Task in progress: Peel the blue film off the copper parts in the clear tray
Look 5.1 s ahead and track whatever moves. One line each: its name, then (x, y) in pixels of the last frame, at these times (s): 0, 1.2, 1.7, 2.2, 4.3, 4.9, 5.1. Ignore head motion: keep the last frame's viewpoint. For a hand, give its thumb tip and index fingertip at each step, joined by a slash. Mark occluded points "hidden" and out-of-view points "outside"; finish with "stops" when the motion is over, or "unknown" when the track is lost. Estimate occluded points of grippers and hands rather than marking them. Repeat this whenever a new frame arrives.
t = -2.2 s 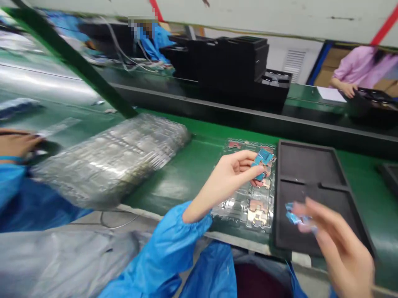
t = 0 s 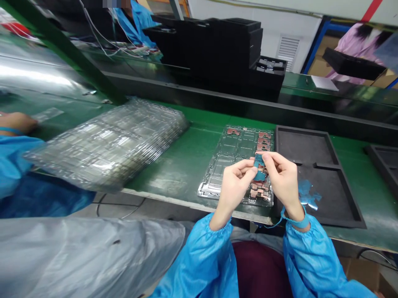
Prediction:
copper shield part: (260, 168) (156, 125) (152, 124) (148, 123) (244, 173) (242, 167) (243, 170)
blue protective film: (259, 168) (156, 124) (152, 123) (148, 121) (244, 172) stops
left hand: (260, 167)/(263, 166) (152, 127)/(159, 124) unknown
right hand: (263, 155)/(255, 156) (254, 168)/(253, 155) (255, 171)/(253, 159) (257, 173)/(254, 163) unknown

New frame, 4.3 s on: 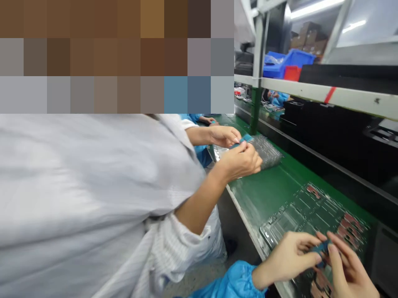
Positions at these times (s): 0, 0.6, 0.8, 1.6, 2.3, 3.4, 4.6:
copper shield part: (322, 251) (326, 245) (325, 248) (331, 254) (327, 253) (319, 240) (310, 222)
blue protective film: (322, 249) (325, 244) (324, 247) (331, 253) (327, 254) (321, 253) (333, 288)
left hand: (330, 260)/(327, 248) (330, 253)/(326, 243) (326, 248)/(323, 246) (339, 275)/(332, 253) (327, 249)/(324, 249) (321, 239)/(325, 241) (309, 221)/(315, 222)

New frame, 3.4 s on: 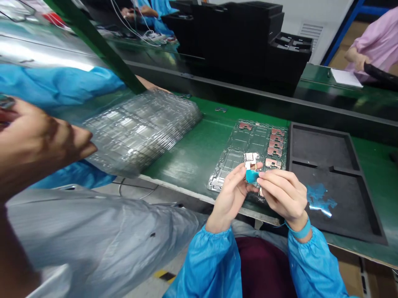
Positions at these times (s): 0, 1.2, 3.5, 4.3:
copper shield part: (252, 166) (246, 156) hidden (269, 129)
blue protective film: (252, 176) (266, 192) hidden hidden
copper shield part: (220, 110) (220, 110) (279, 107) (306, 182)
blue protective film: (220, 110) (220, 110) (279, 106) (307, 181)
left hand: (249, 166)/(256, 164) (243, 156)/(247, 154) (271, 115)/(270, 118) (286, 169)/(285, 178)
right hand: (262, 184)/(253, 181) (277, 198)/(272, 198) (317, 174)/(323, 154) (293, 159)/(286, 161)

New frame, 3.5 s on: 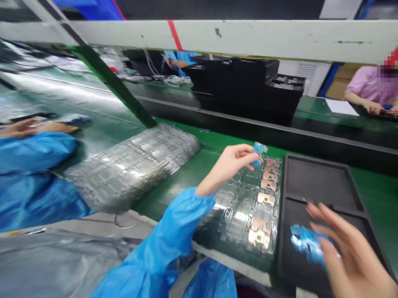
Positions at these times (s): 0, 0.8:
copper shield part: (259, 154) (266, 244)
blue protective film: (259, 153) (266, 243)
left hand: (259, 153)/(259, 155) (270, 218)/(270, 228)
right hand: (306, 227)/(310, 202) (275, 210)/(271, 208)

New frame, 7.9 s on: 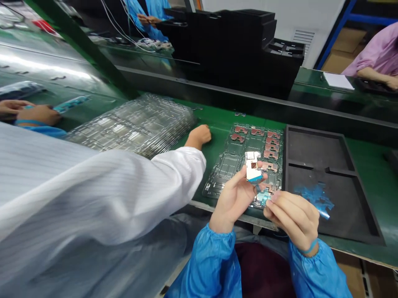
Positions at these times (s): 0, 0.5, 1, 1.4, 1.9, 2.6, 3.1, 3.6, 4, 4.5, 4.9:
copper shield part: (253, 166) (249, 161) (247, 136) (256, 136) stops
blue protective film: (262, 195) (317, 189) hidden hidden hidden hidden hidden hidden hidden hidden hidden
copper shield part: (239, 114) (239, 114) (239, 114) (239, 114) (245, 119) (283, 162) (287, 176) (292, 177) (285, 178) (288, 182) (282, 174)
blue protective film: (239, 114) (239, 114) (239, 114) (239, 114) (245, 119) (281, 162) (284, 175) (288, 176) (282, 177) (282, 184) (277, 181)
left hand: (251, 165)/(254, 162) (249, 162)/(250, 159) (247, 137)/(248, 137) (254, 135)/(257, 137) (250, 118)/(253, 112) (299, 155)/(292, 157) (299, 172)/(298, 177) (305, 191)/(300, 176) (297, 180)/(292, 178) (297, 188)/(298, 180) (290, 180)/(292, 176)
right hand: (270, 204)/(265, 208) (322, 184)/(321, 183) (329, 184)/(327, 181) (329, 186)/(326, 186) (331, 187)/(328, 187) (310, 167)/(311, 153) (305, 167)/(297, 172) (308, 163)/(297, 170) (302, 177)/(297, 170) (305, 177)/(298, 177) (296, 192)/(293, 190)

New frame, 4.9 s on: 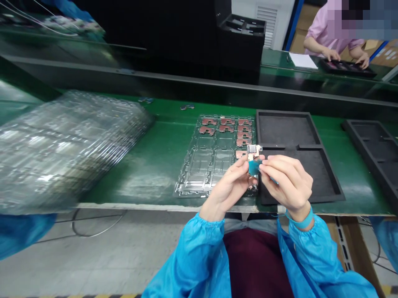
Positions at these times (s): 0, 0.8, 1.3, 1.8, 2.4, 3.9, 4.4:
copper shield part: (254, 159) (251, 155) (249, 150) (225, 147) (218, 130) (224, 137) (224, 137)
blue protective film: (254, 167) (256, 173) (277, 174) hidden hidden hidden hidden
copper part with blue film: (187, 107) (187, 107) (187, 107) (187, 107) (187, 107) (231, 94) (263, 156)
left hand: (253, 162)/(258, 157) (248, 156)/(252, 153) (247, 151)/(251, 146) (235, 157)/(228, 148) (217, 133)/(220, 130) (234, 110)/(233, 114) (260, 161)/(261, 166)
right hand: (261, 172)/(255, 170) (263, 188)/(261, 188) (276, 185)/(274, 187) (308, 157)/(312, 146) (302, 162)/(306, 153) unknown

